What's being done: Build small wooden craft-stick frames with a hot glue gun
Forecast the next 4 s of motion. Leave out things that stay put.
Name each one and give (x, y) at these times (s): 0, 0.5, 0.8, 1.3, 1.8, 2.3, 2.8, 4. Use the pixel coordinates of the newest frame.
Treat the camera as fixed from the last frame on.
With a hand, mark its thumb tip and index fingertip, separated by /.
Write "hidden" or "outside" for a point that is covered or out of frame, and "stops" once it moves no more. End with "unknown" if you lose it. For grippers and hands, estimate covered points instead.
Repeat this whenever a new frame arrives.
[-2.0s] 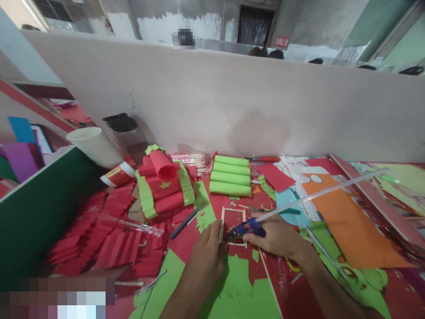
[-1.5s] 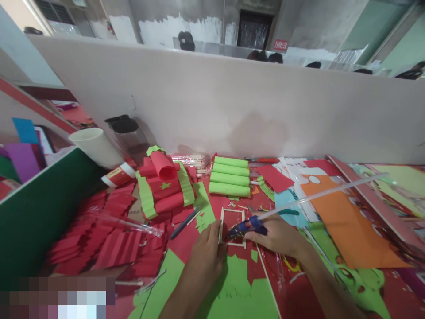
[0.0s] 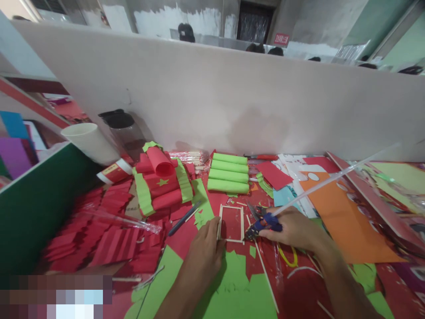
blue hot glue gun: (263, 224) (263, 224) (263, 224) (262, 227) (262, 226) (273, 218) (293, 183) (282, 194)
right hand: (260, 234)/(263, 230) (261, 234)/(263, 229) (260, 232)/(264, 230) (259, 234)/(264, 232) (259, 233)/(270, 235) (278, 226)/(275, 230) (290, 196)/(298, 202) (246, 232)/(245, 239)

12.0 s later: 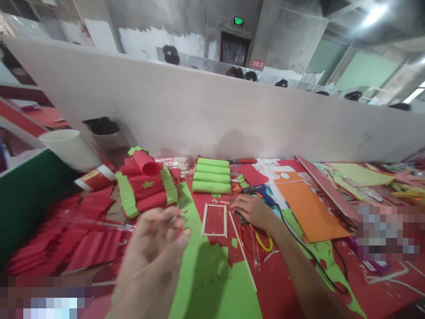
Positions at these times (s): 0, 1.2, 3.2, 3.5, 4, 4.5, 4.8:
long thin wooden stick: (243, 250) (243, 250) (236, 192) (220, 182) (217, 182) (213, 186) (211, 189)
left hand: (183, 233)/(171, 222) (148, 232)/(162, 225) (194, 209)/(198, 212) (191, 213)/(203, 206) (193, 213)/(205, 207) stops
right hand: (236, 209)/(231, 210) (238, 209)/(232, 211) (233, 188)/(230, 185) (219, 177)/(215, 177) (216, 180)/(215, 182) (213, 183)/(211, 182) (211, 185)/(208, 184)

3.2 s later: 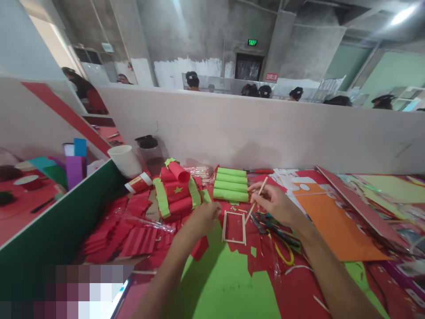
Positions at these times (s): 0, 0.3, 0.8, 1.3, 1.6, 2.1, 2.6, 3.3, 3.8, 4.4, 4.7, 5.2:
long thin wooden stick: (256, 199) (241, 190) (238, 190) (234, 194) (232, 196) stops
left hand: (216, 214)/(220, 218) (213, 218)/(223, 212) (214, 218)/(225, 213) (214, 216)/(225, 215) (214, 216)/(225, 215) (214, 217)/(226, 215) (213, 214)/(224, 212) (218, 194)/(228, 188) (229, 200)/(231, 197) stops
right hand: (253, 196)/(250, 193) (240, 185)/(236, 186) (237, 188)/(236, 190) (233, 191)/(232, 190) (232, 193)/(229, 192) (229, 194)/(228, 197) stops

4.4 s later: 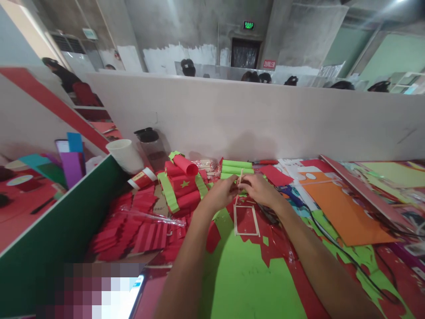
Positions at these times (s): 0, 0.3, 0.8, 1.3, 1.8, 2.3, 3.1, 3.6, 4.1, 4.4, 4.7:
left hand: (241, 191)/(241, 188) (241, 192)/(242, 187) (240, 192)/(241, 189) (240, 191)/(240, 190) (241, 191)/(239, 190) (240, 192)/(239, 191) (223, 206)/(224, 205) (223, 206)/(224, 204) (223, 204)/(225, 204) (224, 208)/(226, 206) (227, 213)/(228, 210)

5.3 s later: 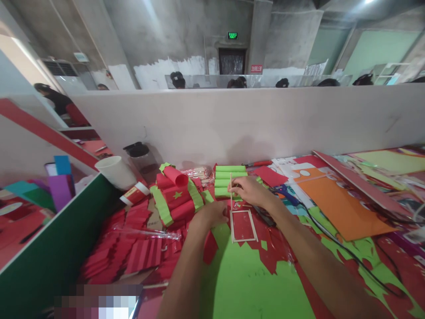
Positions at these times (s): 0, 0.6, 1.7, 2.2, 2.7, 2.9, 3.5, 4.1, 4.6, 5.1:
rectangular wooden stick frame: (243, 225) (243, 225) (243, 225) (243, 226) (243, 226) (244, 227) (244, 225) (244, 240) stops
long thin wooden stick: (231, 192) (239, 184) (231, 209) (220, 224) (221, 229) (222, 227) (222, 226) (223, 227) (222, 230) (225, 232)
left hand: (224, 222)/(225, 219) (214, 217)/(220, 216) (236, 208)/(233, 205) (221, 226)/(221, 222) (228, 231)/(222, 228) (227, 227)/(223, 225) (225, 225)/(223, 222) (225, 226)/(224, 226) (226, 233)/(221, 232) (223, 244)/(222, 234)
right hand: (230, 189)/(229, 193) (237, 180)/(237, 183) (230, 194)/(230, 192) (237, 210)/(236, 205) (241, 211)/(241, 211) (241, 209)/(241, 212) (243, 210)/(242, 211) (242, 220)/(242, 224) (241, 222)/(241, 223) (261, 225)/(259, 221)

